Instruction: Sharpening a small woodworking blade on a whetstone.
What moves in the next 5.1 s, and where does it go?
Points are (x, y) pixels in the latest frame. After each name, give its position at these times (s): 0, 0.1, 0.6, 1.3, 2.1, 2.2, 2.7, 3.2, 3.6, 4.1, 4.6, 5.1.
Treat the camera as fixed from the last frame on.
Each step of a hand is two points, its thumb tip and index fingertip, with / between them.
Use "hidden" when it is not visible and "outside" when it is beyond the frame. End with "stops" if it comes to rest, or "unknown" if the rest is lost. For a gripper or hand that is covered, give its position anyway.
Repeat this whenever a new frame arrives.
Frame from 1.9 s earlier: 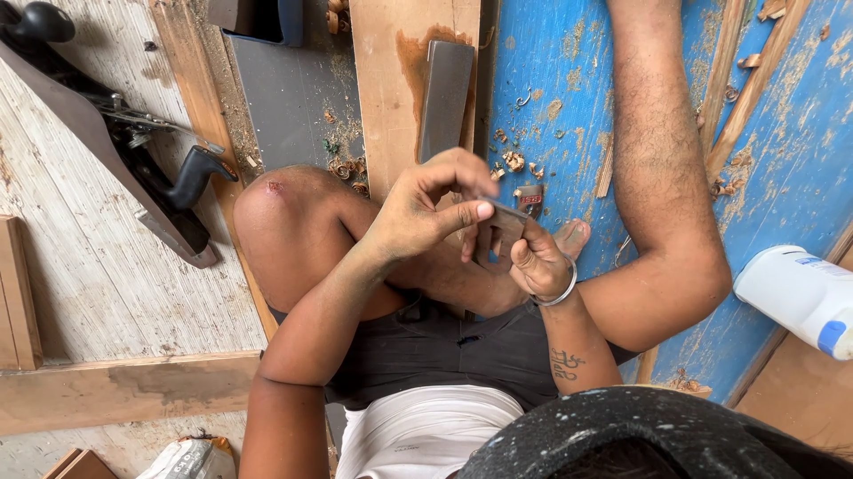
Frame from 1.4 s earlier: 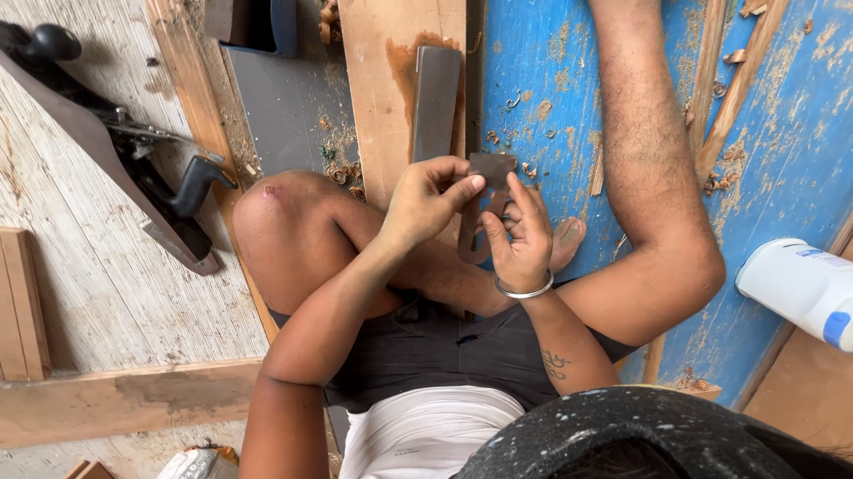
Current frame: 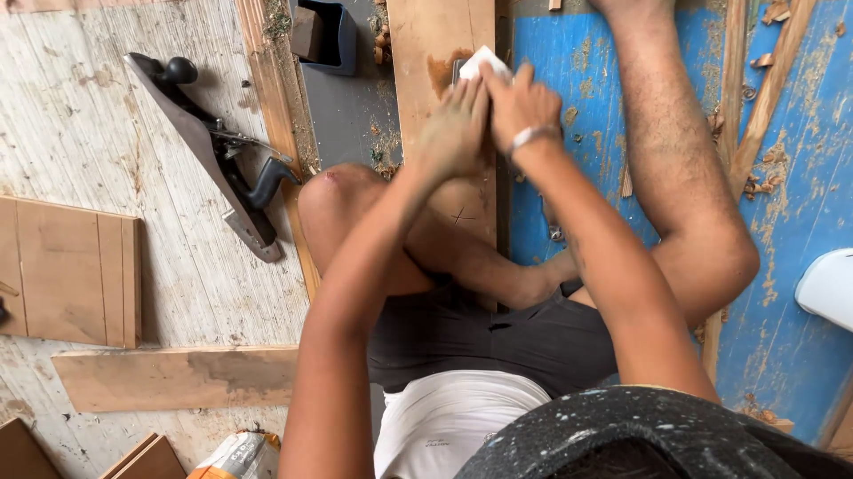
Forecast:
flat steel plane blade: (482, 69) (485, 70) (479, 70) (469, 152) (466, 105) (464, 151) stops
left hand: (481, 156)/(479, 80) (486, 146)/(481, 80) (483, 157)/(476, 79) (466, 200)/(466, 145) (461, 171)/(454, 115) (469, 234)/(459, 156) (472, 230)/(458, 156) (477, 229)/(459, 159) (451, 194)/(456, 146) (473, 246)/(462, 169) (464, 213)/(458, 156) (463, 205)/(461, 152)
right hand: (505, 90)/(486, 62) (505, 92)/(485, 71) (496, 92)/(481, 71) (482, 162)/(468, 135) (482, 126)/(467, 104) (474, 173)/(461, 143) (478, 168)/(459, 143) (478, 168)/(459, 146) (470, 153)/(461, 138) (474, 183)/(461, 151) (478, 169)/(461, 141) (482, 161)/(463, 136)

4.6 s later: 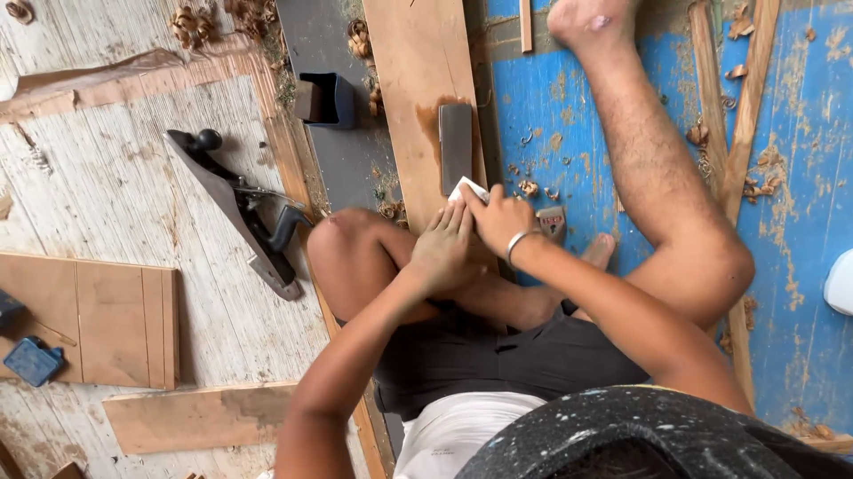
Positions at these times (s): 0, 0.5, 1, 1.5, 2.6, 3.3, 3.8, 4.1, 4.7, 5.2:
flat steel plane blade: (468, 194) (466, 194) (459, 187) (459, 183) (534, 221) (527, 205) (506, 206) (495, 200) (485, 191) (481, 201)
long gray rectangular whetstone: (456, 146) (456, 146) (456, 146) (456, 146) (483, 182) (494, 154) (465, 192) stops
left hand: (473, 248)/(462, 196) (472, 241)/(463, 192) (473, 254)/(455, 199) (473, 243)/(455, 194) (475, 111)/(438, 114) (451, 123)/(412, 123) (476, 203)/(428, 194) (480, 206)/(436, 190) (492, 250)/(487, 203) (483, 253)/(482, 211)
right hand: (481, 207)/(463, 182) (484, 199)/(465, 177) (476, 204)/(460, 184) (472, 199)/(459, 181) (528, 238)/(543, 207) (520, 214)/(529, 184) (503, 227)/(505, 188) (498, 223)/(496, 184) (503, 214)/(485, 181) (505, 209)/(483, 186)

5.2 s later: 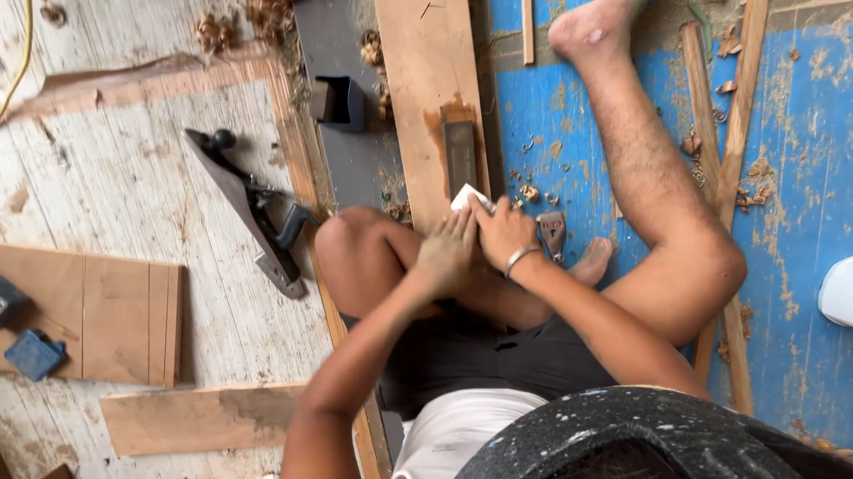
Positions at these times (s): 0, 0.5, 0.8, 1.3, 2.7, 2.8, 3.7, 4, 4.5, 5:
flat steel plane blade: (471, 201) (472, 202) (457, 118) (460, 118) (465, 124) (467, 111) (475, 121) (482, 182) (476, 187) (472, 199)
left hand: (472, 250)/(471, 210) (493, 259)/(470, 201) (476, 182)/(458, 120) (478, 187)/(463, 125) (485, 189)/(470, 132) (486, 181)/(469, 116) (493, 187)/(476, 133) (497, 258)/(480, 190) (487, 240)/(474, 183) (476, 254)/(470, 203)
right hand: (492, 208)/(472, 186) (487, 226)/(470, 200) (479, 138)/(461, 119) (477, 133)/(465, 116) (487, 137)/(471, 120) (487, 128)/(473, 111) (491, 138)/(478, 118) (498, 192)/(482, 172) (494, 203)/(476, 180) (491, 210)/(473, 183)

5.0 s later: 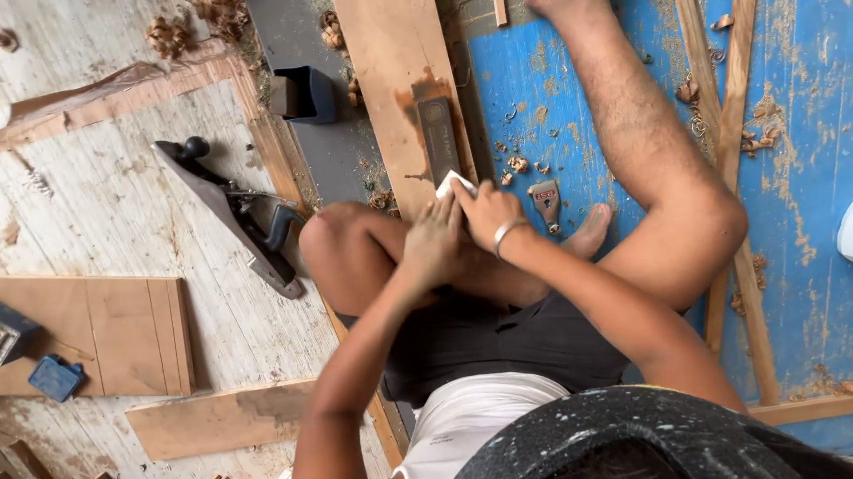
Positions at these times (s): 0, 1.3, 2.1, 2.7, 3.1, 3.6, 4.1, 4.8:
flat steel plane blade: (454, 188) (446, 100) (461, 142) (464, 127) (470, 94) (460, 105) (455, 116) (458, 131)
left hand: (464, 245)/(453, 193) (469, 158)/(450, 100) (459, 197)/(456, 172) (462, 185)/(448, 146) (473, 147)/(450, 102) (470, 161)/(444, 117) (458, 166)/(439, 126) (461, 178)/(441, 141)
right hand: (475, 197)/(455, 170) (465, 111)/(451, 87) (490, 149)/(453, 138) (478, 142)/(443, 129) (482, 112)/(443, 84) (484, 118)/(442, 103) (478, 124)/(442, 108) (482, 136)/(442, 120)

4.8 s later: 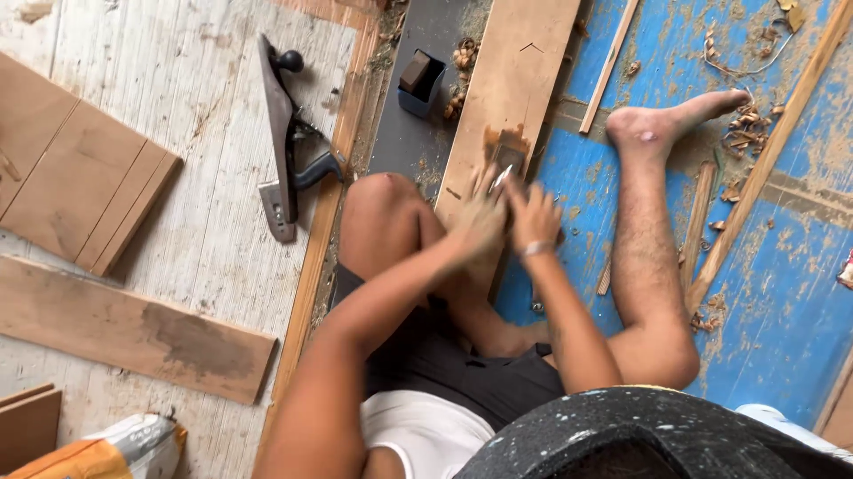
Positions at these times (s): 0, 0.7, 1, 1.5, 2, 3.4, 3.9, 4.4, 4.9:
flat steel plane blade: (516, 186) (509, 203) (516, 175) (515, 167) (517, 171) (535, 150) (544, 158) stops
left hand: (501, 222)/(501, 185) (496, 233)/(497, 203) (494, 204)/(497, 175) (497, 202)/(498, 168) (500, 208)/(501, 171) (517, 196)/(519, 145) (523, 199)/(530, 149) (524, 203)/(534, 145) (522, 199)/(537, 147)
right hand: (527, 201)/(507, 172) (519, 219)/(497, 190) (527, 199)/(503, 162) (530, 191)/(502, 155) (531, 191)/(506, 159) (535, 166)/(519, 138) (544, 172)/(532, 141) stops

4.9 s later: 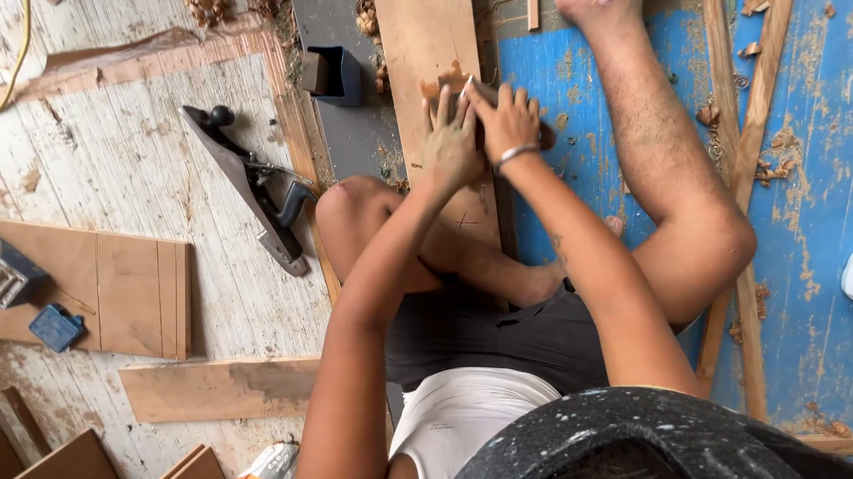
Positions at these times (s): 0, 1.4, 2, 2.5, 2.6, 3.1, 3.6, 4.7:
flat steel plane blade: (486, 97) (486, 127) (471, 108) (465, 97) (467, 130) (468, 132) (478, 144) (465, 138)
left hand: (480, 156)/(468, 95) (479, 182)/(469, 130) (455, 162)/(452, 113) (462, 163)/(445, 104) (449, 178)/(447, 132) (465, 184)/(448, 137) (466, 186)/(462, 142) (466, 185)/(447, 137)
right hand: (496, 113)/(467, 89) (498, 144)/(470, 119) (477, 126)/(450, 105) (475, 109)/(445, 93) (477, 141)/(447, 124) (477, 147)/(447, 125) (487, 157)/(461, 135) (484, 154)/(444, 130)

